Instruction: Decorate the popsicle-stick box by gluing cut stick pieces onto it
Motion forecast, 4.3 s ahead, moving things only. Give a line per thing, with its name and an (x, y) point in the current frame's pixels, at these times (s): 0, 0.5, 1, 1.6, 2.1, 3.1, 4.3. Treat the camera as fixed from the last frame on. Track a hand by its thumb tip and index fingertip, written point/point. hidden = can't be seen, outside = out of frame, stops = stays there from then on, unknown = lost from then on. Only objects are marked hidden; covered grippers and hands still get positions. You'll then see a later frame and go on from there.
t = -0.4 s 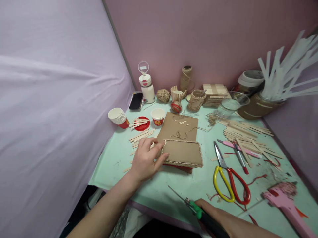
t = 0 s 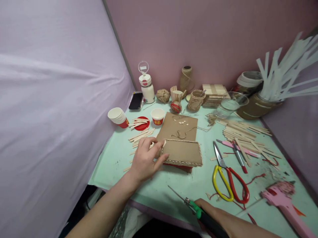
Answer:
green-handled pruning shears: (196, 208) (196, 212) (194, 221) (177, 190) (174, 187) stops
cut popsicle stick: (155, 171) (155, 171) (158, 161) (161, 148) (163, 158) (174, 149) (173, 144)
left hand: (166, 153)/(165, 142) (152, 149)/(153, 145) (159, 168)/(158, 171) (159, 151)/(159, 149) (164, 155)/(161, 150) (158, 152)/(162, 143) (165, 156)/(166, 143)
right hand: outside/(194, 201) outside/(192, 207) outside/(185, 221) (188, 208)/(180, 181) (173, 204)/(176, 174) (183, 159)/(178, 158) (181, 148)/(179, 146)

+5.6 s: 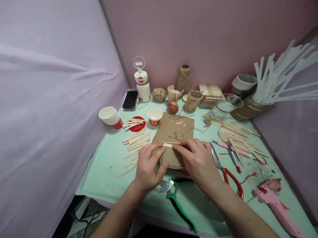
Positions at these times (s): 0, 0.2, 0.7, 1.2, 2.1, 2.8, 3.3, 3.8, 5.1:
left hand: (166, 161)/(166, 147) (166, 161)/(166, 147) (166, 162)/(166, 148) (166, 162)/(166, 148) (165, 161)/(166, 148) (166, 162)/(165, 147) (164, 161)/(164, 146) (166, 161)/(167, 147) (159, 168)/(161, 158)
right hand: (180, 149)/(172, 146) (179, 148)/(172, 146) (177, 150)/(170, 146) (175, 153)/(169, 148) (176, 153)/(167, 149) (181, 148)/(169, 146) (199, 152)/(190, 148) (183, 146)/(180, 147) unknown

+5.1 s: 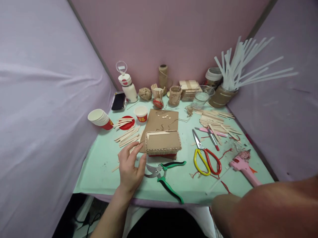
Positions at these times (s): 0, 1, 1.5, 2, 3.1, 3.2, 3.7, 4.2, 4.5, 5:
left hand: (143, 154)/(143, 144) (144, 150)/(145, 141) (144, 148)/(145, 138) (141, 147)/(141, 138) (141, 135)/(145, 133) (142, 135)/(146, 134) (144, 135)/(146, 135) (144, 137)/(148, 137) stops

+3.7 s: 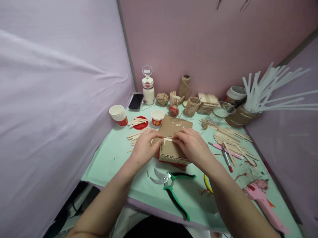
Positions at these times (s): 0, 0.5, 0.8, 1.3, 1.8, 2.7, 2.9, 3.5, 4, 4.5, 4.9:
green-handled pruning shears: (172, 182) (172, 182) (172, 182) (172, 182) (172, 182) (172, 182) (172, 182) (172, 182) (172, 182) (175, 185) (181, 210)
cut popsicle stick: (170, 139) (170, 140) (170, 139) (170, 140) (170, 140) (170, 140) (171, 140) (175, 148) (171, 158) (153, 167) (155, 163)
left hand: (162, 138)/(164, 139) (162, 140)/(165, 141) (163, 140)/(166, 139) (163, 140)/(166, 140) (163, 140)/(167, 139) (163, 140)/(166, 139) (163, 141)/(166, 138) (173, 143)/(169, 152) (162, 150)/(159, 158) (147, 159)/(145, 165) (147, 156)/(146, 162)
right hand: (175, 138)/(174, 141) (174, 138)/(175, 142) (175, 138)/(175, 142) (177, 138)/(176, 142) (177, 139)/(175, 142) (175, 139)/(176, 141) (177, 139)/(178, 141) (182, 149)/(183, 153) (179, 204)/(180, 189) (177, 198)/(180, 173) (184, 236)/(177, 204)

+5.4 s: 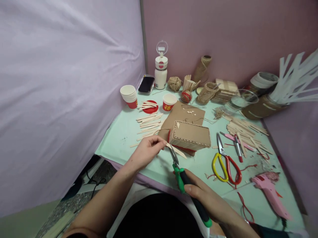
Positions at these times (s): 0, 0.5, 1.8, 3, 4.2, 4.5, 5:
green-handled pruning shears: (180, 175) (180, 171) (177, 170) (182, 175) (187, 181) (196, 183) (204, 184)
cut popsicle stick: (176, 150) (180, 154) (174, 153) (176, 157) (172, 173) (183, 215) (169, 195)
left hand: (168, 142)/(166, 147) (171, 144)/(170, 150) (166, 147)/(168, 151) (168, 150)/(168, 151) (169, 161)/(171, 162) (184, 206)/(181, 204) (170, 180)/(170, 180)
right hand: (183, 184)/(174, 170) (183, 177)/(172, 169) (177, 173)/(174, 177) (180, 179)/(181, 185) (191, 192)/(178, 173) (200, 196)/(186, 179) (205, 196)/(191, 170)

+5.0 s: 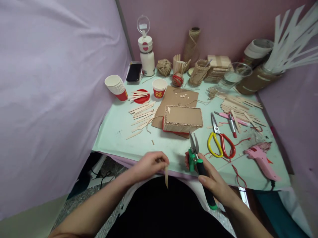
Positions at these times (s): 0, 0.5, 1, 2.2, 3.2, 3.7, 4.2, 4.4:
green-handled pruning shears: (196, 162) (186, 164) (176, 155) (175, 154) (176, 156) (176, 157) (180, 161) (181, 162)
cut popsicle stick: (166, 177) (160, 155) (160, 145) (162, 146) (167, 153) (163, 156) (162, 145) (165, 146)
left hand: (166, 163)/(167, 164) (164, 156)/(160, 154) (162, 145)/(160, 144) (167, 143)/(163, 146) (172, 148)/(167, 151) (168, 148)/(163, 151) (168, 145)/(163, 146) (171, 146)/(164, 147)
right hand: (197, 172)/(185, 152) (184, 177)/(179, 155) (173, 168)/(172, 148) (172, 160)/(175, 160) (177, 167)/(177, 166) (176, 164)/(178, 168) (181, 171)/(180, 168) (180, 172)/(177, 168)

